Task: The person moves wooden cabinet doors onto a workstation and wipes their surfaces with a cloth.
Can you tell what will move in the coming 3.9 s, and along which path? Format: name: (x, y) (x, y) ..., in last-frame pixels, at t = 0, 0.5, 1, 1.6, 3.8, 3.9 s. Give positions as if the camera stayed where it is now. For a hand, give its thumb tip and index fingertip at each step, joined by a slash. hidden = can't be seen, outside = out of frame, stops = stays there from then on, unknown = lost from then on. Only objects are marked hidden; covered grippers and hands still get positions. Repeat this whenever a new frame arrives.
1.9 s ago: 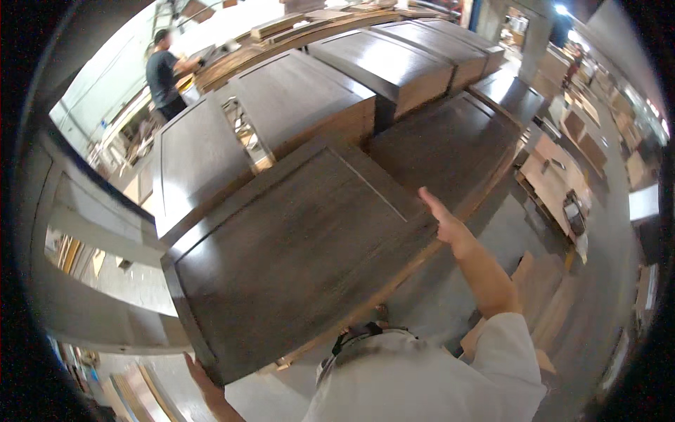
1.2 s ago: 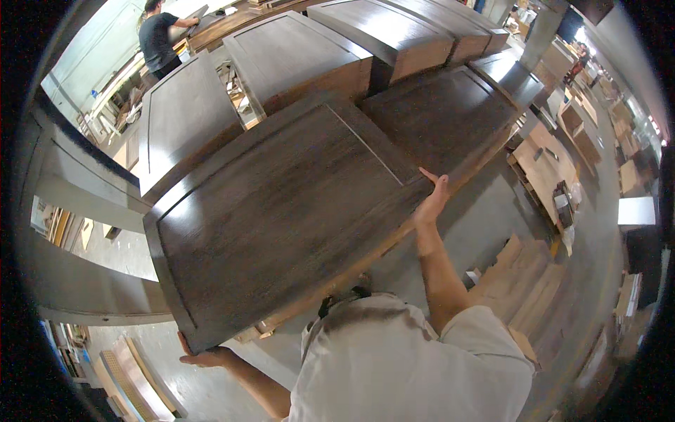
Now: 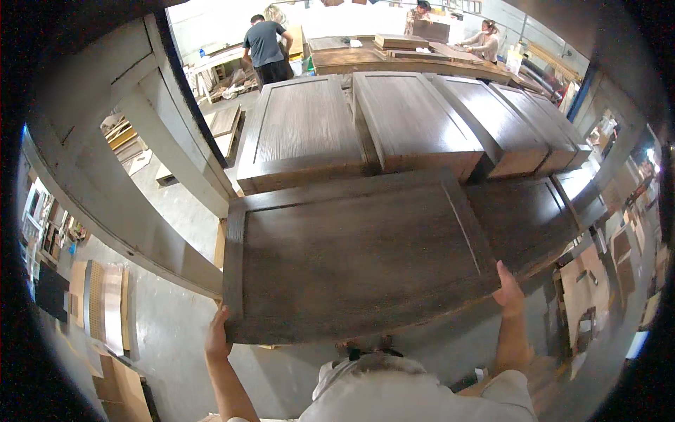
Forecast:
left hand: (224, 305)/(232, 296) (214, 273)/(206, 258) (236, 171)/(227, 162) (237, 175)/(235, 169) (215, 296)/(227, 271) (216, 294)/(226, 270)
right hand: (488, 282)/(496, 262) (484, 218)/(479, 210) (330, 167)/(340, 155) (338, 165)/(355, 155) (492, 271)/(492, 269) (490, 271)/(490, 269)

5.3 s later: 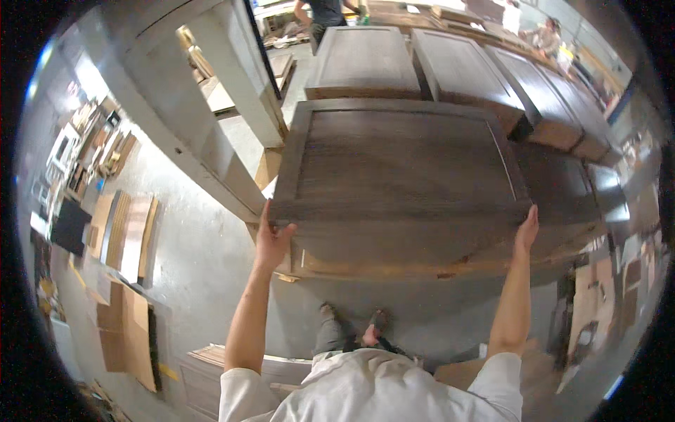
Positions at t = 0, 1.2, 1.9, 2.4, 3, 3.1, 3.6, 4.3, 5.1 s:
left hand: (293, 226)/(271, 199) (222, 322)/(228, 326) (206, 247)/(211, 254) (287, 107)/(298, 104) (322, 105)/(327, 122) (324, 102)/(331, 120) (316, 124)/(332, 124) (315, 121)/(326, 121) (227, 237)/(229, 240)
right hand: (533, 206)/(534, 201) (276, 273)/(281, 277) (284, 292)/(287, 294) (332, 252)/(346, 247) (328, 228)/(338, 215) (330, 230)/(341, 217) (341, 244)/(343, 226) (336, 241)/(343, 229) (252, 248)/(260, 249)

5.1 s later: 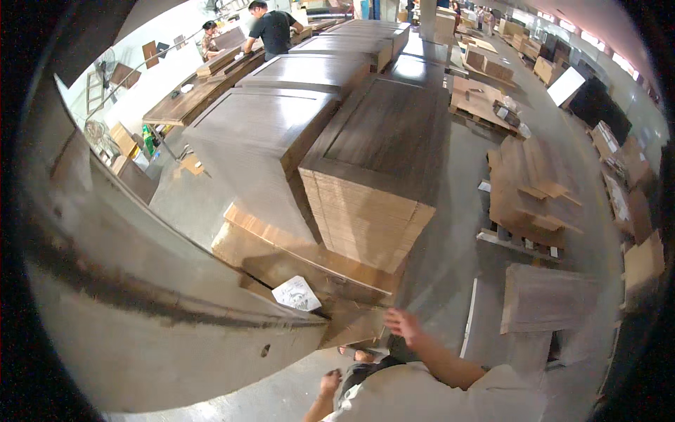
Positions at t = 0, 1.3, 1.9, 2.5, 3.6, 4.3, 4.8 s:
left hand: (338, 369)/(340, 369) outside (216, 412)/(222, 413) (154, 324)/(158, 327) (130, 221)/(132, 225) (122, 214)/(125, 218) (111, 214)/(114, 218)
right hand: (394, 308)/(389, 309) (323, 404)/(336, 400) (236, 354)/(245, 355) (181, 281)/(186, 285) (154, 193)/(159, 195) (147, 182)/(148, 184) (127, 177)/(132, 178)

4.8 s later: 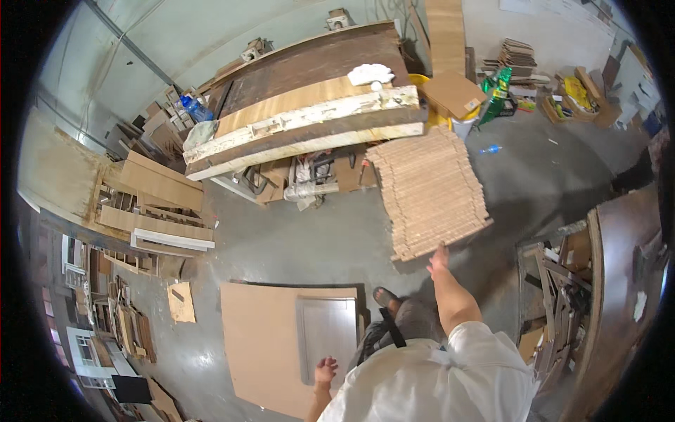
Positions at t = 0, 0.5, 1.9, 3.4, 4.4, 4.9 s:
grey-brown wooden cabinet door: (443, 243) (456, 279) (292, 73) (294, 85) stops
left hand: (329, 358)/(330, 358) (305, 277)/(307, 280) (216, 92)/(226, 87) (245, 88)/(241, 87) stops
right hand: (436, 242)/(440, 245) (456, 287)/(463, 288) (345, 72)/(359, 67) (336, 60)/(343, 54) stops

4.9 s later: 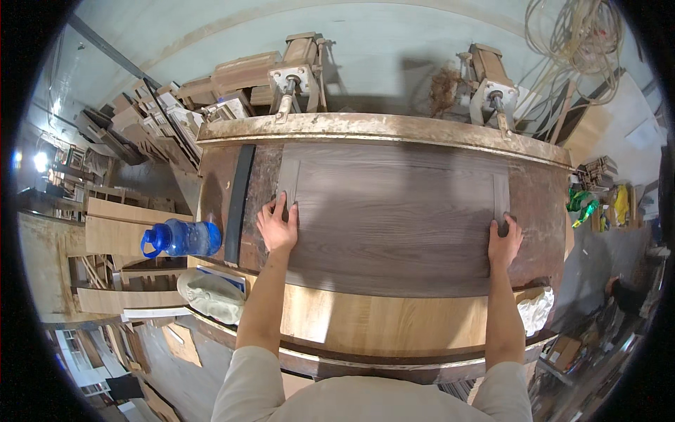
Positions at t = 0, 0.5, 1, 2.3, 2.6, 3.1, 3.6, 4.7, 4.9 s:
grey-brown wooden cabinet door: (392, 218) (400, 217) (440, 224) outside outside outside outside outside outside
left hand: (295, 207)/(283, 193) (297, 207)/(282, 192) (286, 203)/(268, 195) outside/(421, 418) outside outside outside/(391, 414) (394, 388)/(390, 384) (367, 362)/(366, 359)
right hand: (496, 223)/(508, 215) (497, 225)/(510, 217) (493, 259)/(508, 254) outside outside outside (332, 419)/(328, 415) outside (449, 420)/(450, 416)

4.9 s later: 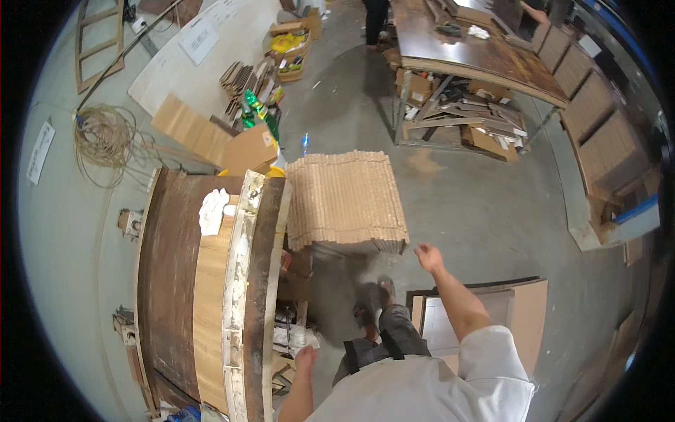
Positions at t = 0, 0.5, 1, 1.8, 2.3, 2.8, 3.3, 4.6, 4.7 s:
grey-brown wooden cabinet door: (356, 248) (399, 202) (425, 208) (185, 264) (206, 332) (195, 319) (181, 297) (168, 303) (172, 304)
white cloth: (213, 211) (213, 211) (213, 211) (213, 211) (213, 211) (214, 205) (200, 240) (223, 189) (239, 187)
left hand: (309, 345)/(312, 345) (348, 385)/(353, 387) (333, 337)/(336, 337) (199, 322)/(214, 296) (201, 411)/(201, 404) (126, 386)/(136, 401) (106, 356)/(105, 355) (110, 359)/(111, 361) (112, 365)/(112, 367)
right hand: (416, 249)/(419, 244) (390, 213)/(408, 209) (449, 188)/(464, 188) (499, 242)/(507, 191) (225, 262)/(225, 253) (209, 229)/(204, 215) (205, 264)/(196, 252) (223, 183)/(220, 174) (239, 183)/(239, 171)

